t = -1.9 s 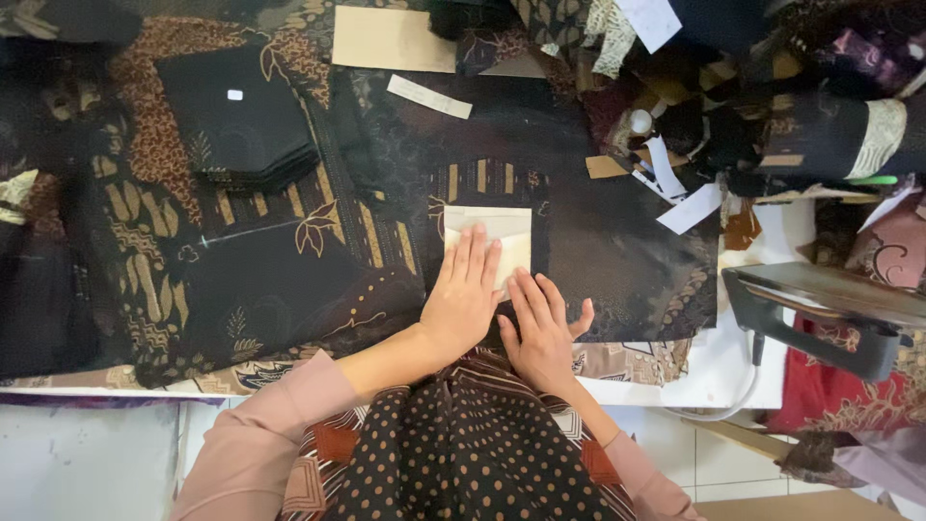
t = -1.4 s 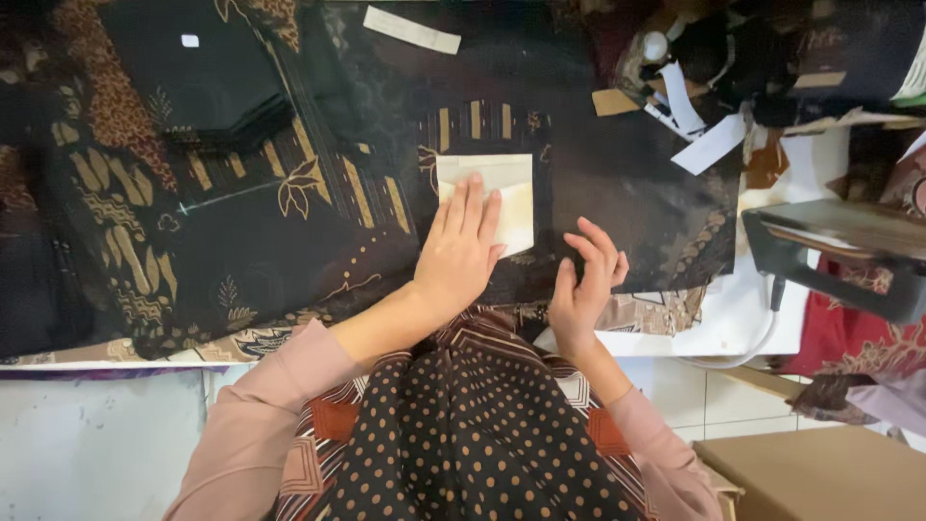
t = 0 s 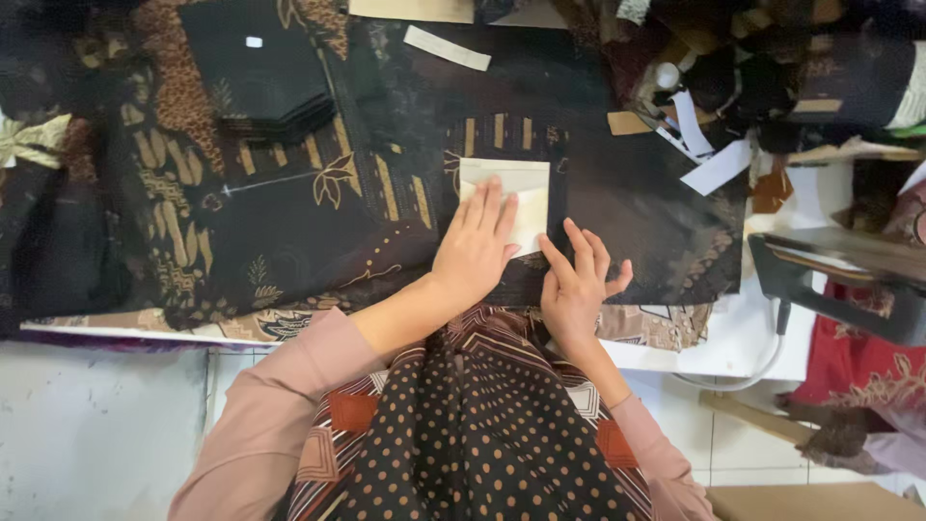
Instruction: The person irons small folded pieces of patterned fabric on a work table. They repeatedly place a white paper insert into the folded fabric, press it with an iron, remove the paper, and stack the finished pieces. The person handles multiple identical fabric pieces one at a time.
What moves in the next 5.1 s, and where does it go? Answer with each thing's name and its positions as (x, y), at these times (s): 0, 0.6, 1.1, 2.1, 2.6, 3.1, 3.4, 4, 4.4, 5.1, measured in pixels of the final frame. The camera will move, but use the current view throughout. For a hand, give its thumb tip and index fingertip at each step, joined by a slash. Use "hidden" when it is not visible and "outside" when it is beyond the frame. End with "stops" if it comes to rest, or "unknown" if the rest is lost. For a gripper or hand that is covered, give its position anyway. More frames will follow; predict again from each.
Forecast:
steam iron with dark handle: (842, 278) (842, 278) (842, 278) (842, 278) (842, 278) (842, 278) (842, 278) (636, 164) (612, 168) (605, 168)
white paper pocket template: (505, 207) (506, 204) (502, 200) (502, 207) (510, 189) (507, 193) (508, 193) (513, 193) (514, 182) (514, 185)
left hand: (518, 249)/(509, 194) (515, 248)/(503, 193) (510, 244)/(498, 197) (509, 225)/(516, 205) (516, 228)/(533, 165) (504, 229)/(538, 142) (504, 228)/(531, 149) (513, 229)/(536, 160) (499, 113)/(502, 94) (493, 117)/(504, 108)
right hand: (554, 269)/(542, 242) (553, 267)/(540, 242) (552, 262)/(537, 237) (550, 265)/(543, 241) (534, 127)/(548, 111) (643, 199)/(663, 172) (908, 328)/outside (578, 90)/(633, 84) (549, 115)/(596, 111) (551, 126)/(594, 126)

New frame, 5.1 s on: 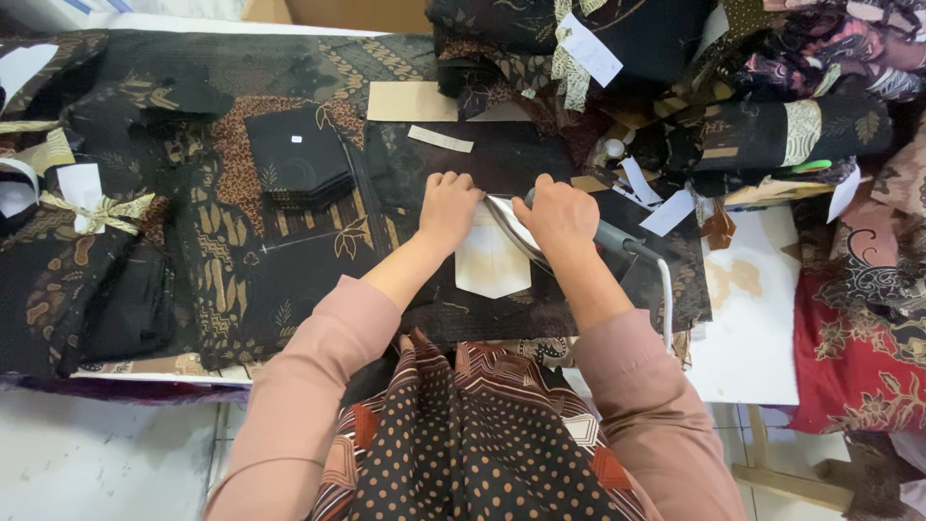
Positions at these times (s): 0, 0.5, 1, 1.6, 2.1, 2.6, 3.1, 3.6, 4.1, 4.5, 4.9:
steam iron with dark handle: (564, 234) (564, 230) (521, 233) (582, 252) (777, 276) (795, 293) stops
white paper pocket template: (493, 250) (492, 253) (480, 254) (492, 252) (492, 252) (492, 252) (487, 253) (483, 263) (479, 261) (486, 234) (495, 203)
black patterned fabric pocket piece: (495, 247) (493, 250) (481, 253) (494, 253) (494, 253) (494, 253) (489, 250) (487, 257) (485, 256) (514, 214) (490, 215)
left hand: (472, 200)/(480, 194) (471, 227)/(476, 207) (447, 233)/(436, 204) (476, 270)/(463, 220) (473, 267)/(459, 218) (472, 267)/(453, 218) (467, 264)/(453, 229) (463, 272)/(462, 256) (467, 225)/(466, 209) (496, 271)/(494, 262) (467, 186)/(496, 185)
right hand: (514, 202)/(545, 199) (507, 189)/(540, 185) (454, 203)/(481, 194) (537, 208)/(571, 205) (859, 264)/(851, 270) (747, 218)/(777, 208) (477, 193)/(478, 192) (476, 258)/(469, 240) (479, 256)/(473, 235) (526, 244)/(531, 228) (518, 260)/(517, 250)

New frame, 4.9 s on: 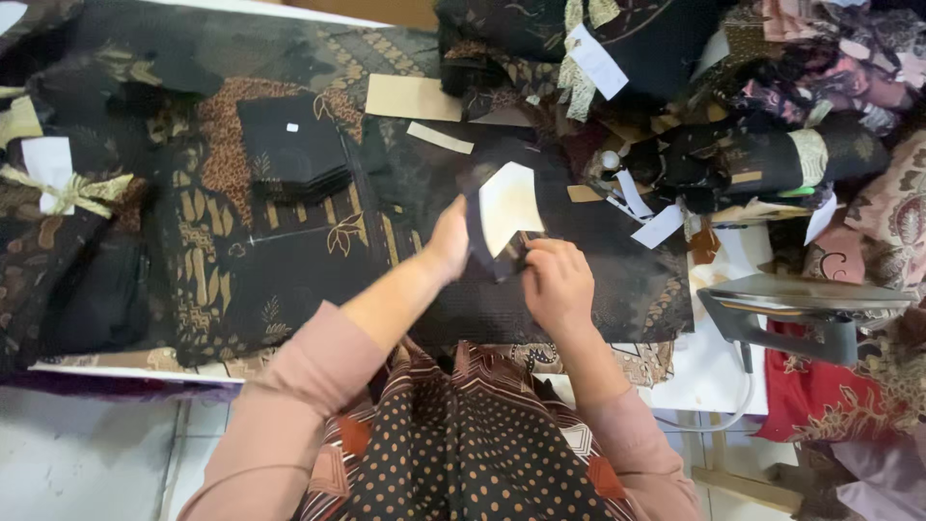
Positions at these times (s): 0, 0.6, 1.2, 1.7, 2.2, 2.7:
steam iron with dark handle: (789, 314) (789, 314) (789, 314) (789, 314) (789, 314) (747, 275)
white paper pocket template: (508, 205) (489, 236) stops
black patterned fabric pocket piece: (502, 217) (494, 245) stops
left hand: (481, 187)/(509, 187) (504, 264)/(510, 226) (508, 263)/(518, 213) (510, 264)/(527, 228) stops
right hand: (532, 265)/(532, 256) (527, 272)/(524, 261) (547, 245)/(550, 234) (540, 266)/(533, 243) (820, 326)/(890, 350) (790, 255)/(789, 260)

